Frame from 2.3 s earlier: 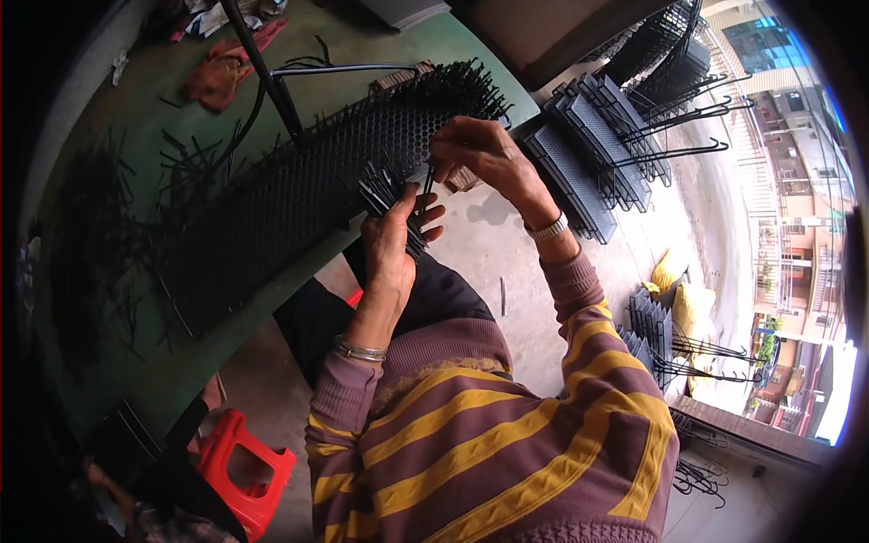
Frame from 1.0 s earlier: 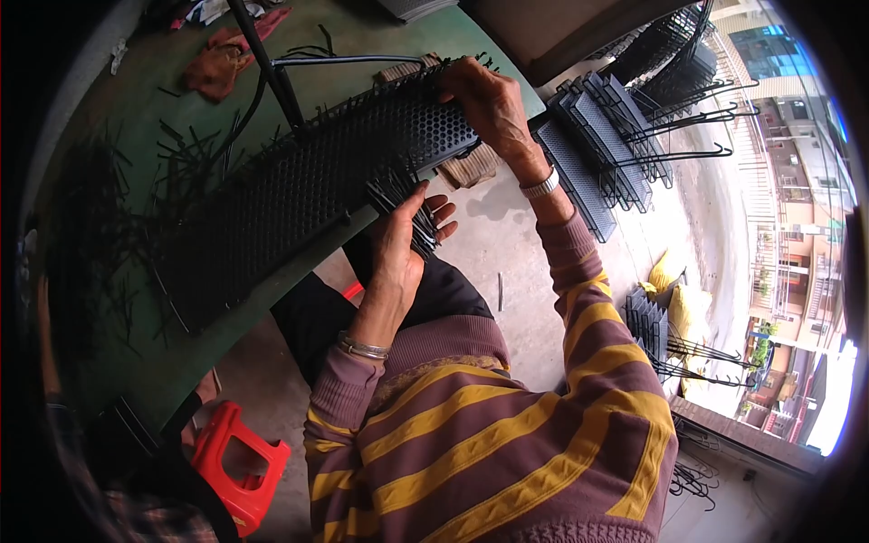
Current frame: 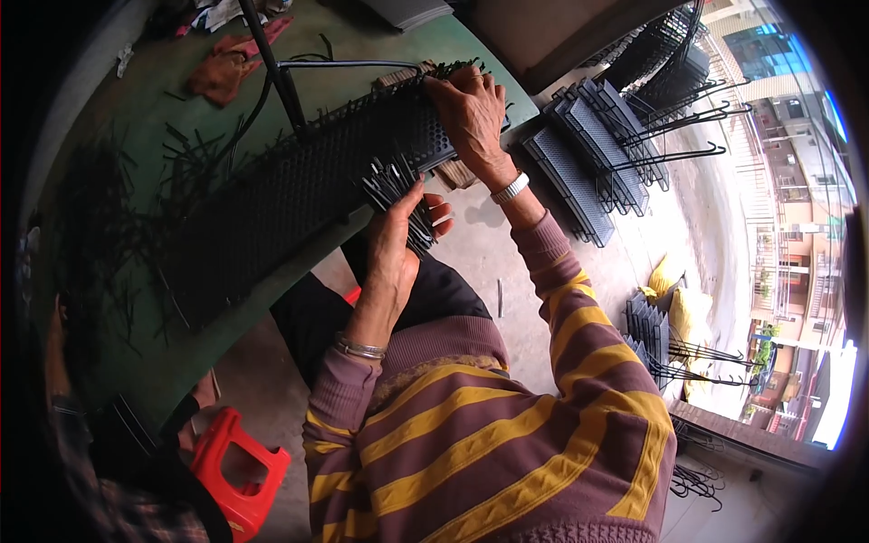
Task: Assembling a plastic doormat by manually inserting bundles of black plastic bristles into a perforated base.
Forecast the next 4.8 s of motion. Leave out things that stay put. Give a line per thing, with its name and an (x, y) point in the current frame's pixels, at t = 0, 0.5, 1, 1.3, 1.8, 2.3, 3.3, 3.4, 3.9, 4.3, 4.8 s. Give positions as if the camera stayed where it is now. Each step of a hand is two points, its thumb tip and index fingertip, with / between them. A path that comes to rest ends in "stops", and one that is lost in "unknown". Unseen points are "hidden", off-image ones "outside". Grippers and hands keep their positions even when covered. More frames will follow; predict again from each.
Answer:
right hand: (438, 94)/(431, 82) (436, 154)/(430, 155) (440, 149)/(437, 150) (463, 98)/(462, 93) (438, 79)/(439, 77) (429, 78)/(429, 76) (424, 71)/(422, 72) (420, 69)/(417, 68) (415, 82)/(411, 79) (415, 86)/(414, 79) (425, 88)/(427, 90)

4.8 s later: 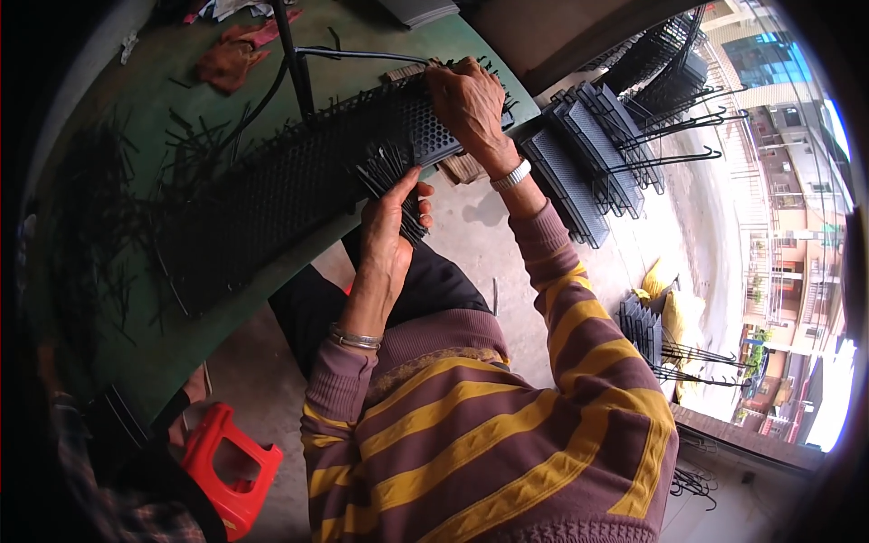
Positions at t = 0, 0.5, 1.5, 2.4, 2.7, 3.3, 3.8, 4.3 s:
left hand: (412, 171)/(420, 170) (416, 172)/(421, 171) (412, 172)/(420, 172) (411, 173)/(418, 169) (413, 173)/(421, 173) (420, 177)/(424, 177) (431, 179)/(434, 177) (422, 170)/(422, 172)
right hand: (435, 83)/(435, 85) (423, 147)/(416, 142) (464, 87)/(459, 81) (449, 86)/(443, 82) (440, 88)/(436, 79) (436, 113)/(433, 99) (447, 149)/(441, 149) (457, 81)/(454, 77)

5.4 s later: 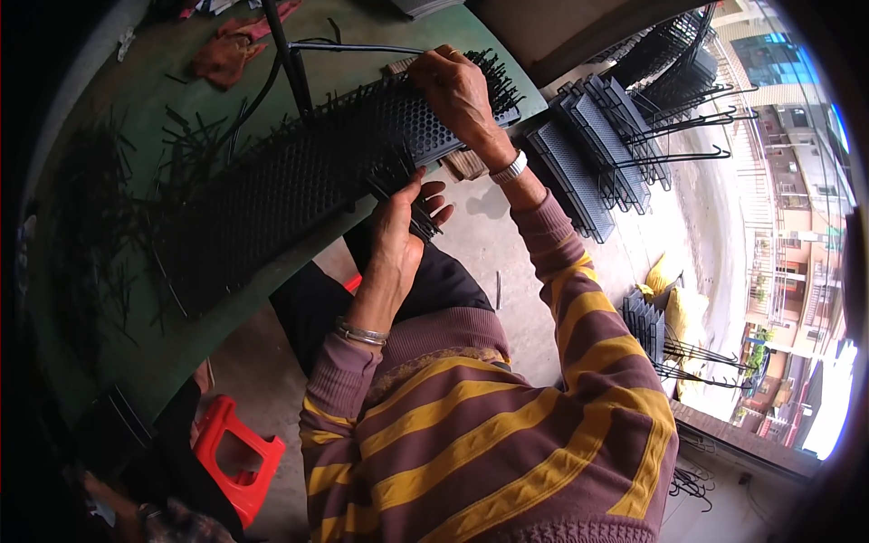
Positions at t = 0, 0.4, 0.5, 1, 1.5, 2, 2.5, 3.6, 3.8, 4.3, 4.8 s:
right hand: (420, 72)/(414, 68) (419, 76)/(417, 68) (423, 79)/(420, 70) (427, 109)/(423, 91) (428, 139)/(427, 139) (466, 74)/(468, 70) (463, 79)/(465, 79) (425, 131)/(423, 116) (435, 147)/(427, 143) (444, 141)/(438, 144) (456, 130)/(454, 135)

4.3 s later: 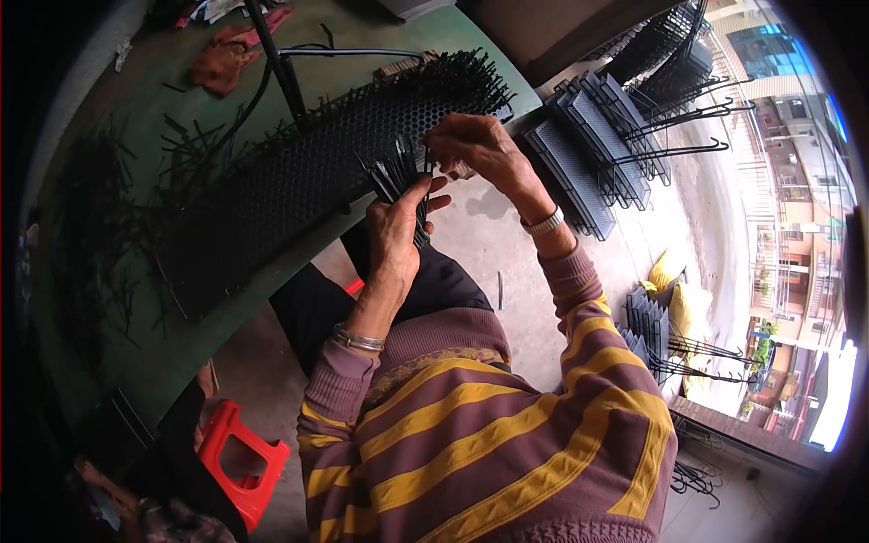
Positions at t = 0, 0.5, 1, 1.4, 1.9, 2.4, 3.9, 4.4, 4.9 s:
single black plastic bristle: (428, 166) (437, 168) (440, 161) (430, 187) (449, 156) (447, 164) hidden hidden hidden
left hand: (427, 177)/(430, 176) (419, 168)/(429, 180) (406, 153)/(415, 161) (423, 171)/(429, 180) (448, 174)/(452, 185) (440, 173)/(441, 179) (423, 171)/(430, 169) (433, 173)/(440, 174) (436, 170)/(443, 180)
right hand: (437, 140)/(431, 144) (448, 129)/(447, 134) (464, 110)/(457, 119) (436, 154)/(440, 154) (459, 125)/(464, 137) (467, 127)/(468, 131) (459, 84)/(458, 79) (452, 115)/(450, 101) (464, 145)/(459, 150)

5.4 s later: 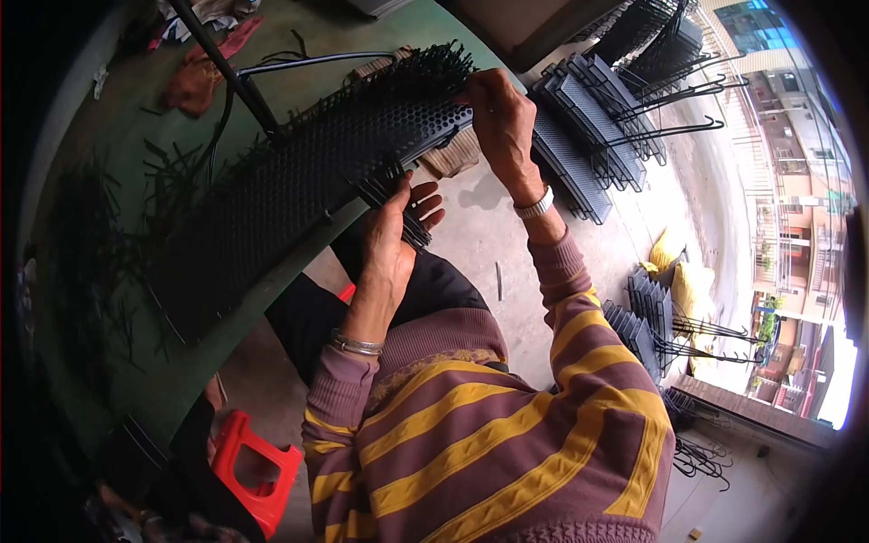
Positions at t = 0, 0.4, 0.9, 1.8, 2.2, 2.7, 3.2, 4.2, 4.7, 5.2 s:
left hand: (405, 179)/(413, 173) (407, 180)/(413, 178) (409, 179)/(415, 175) (412, 180)/(418, 176) (417, 180)/(418, 184) (415, 181)/(418, 184) (421, 182)/(425, 183) (433, 187)/(437, 187) (403, 167)/(411, 168) (406, 176)/(413, 176)
right hand: (473, 84)/(475, 82) (470, 79)/(471, 80) (465, 80)/(463, 77) (450, 75)/(448, 76) (449, 84)/(444, 81) (453, 90)/(445, 72) (451, 96)/(444, 63) (439, 148)/(432, 149) (463, 138)/(459, 137) (498, 83)/(498, 83)

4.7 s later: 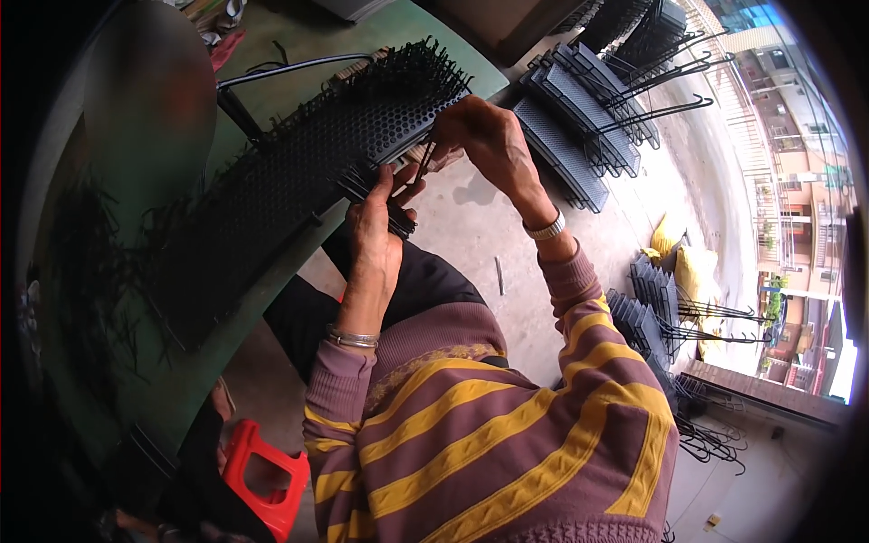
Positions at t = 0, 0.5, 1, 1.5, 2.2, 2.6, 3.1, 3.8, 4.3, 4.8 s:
left hand: (387, 163)/(396, 164) (391, 172)/(398, 172) (391, 178)/(399, 179) (399, 177)/(409, 183) (404, 174)/(415, 174) (404, 176)/(416, 176) (398, 174)/(407, 177) (391, 174)/(402, 169) stops
right hand: (443, 129)/(440, 129) (474, 72)/(474, 73) (466, 73)/(466, 71) (452, 71)/(453, 70) (445, 84)/(440, 76) (414, 119)/(413, 102) (413, 141)/(412, 145) (427, 75)/(430, 67) (418, 82)/(413, 78) (417, 82)/(407, 71)

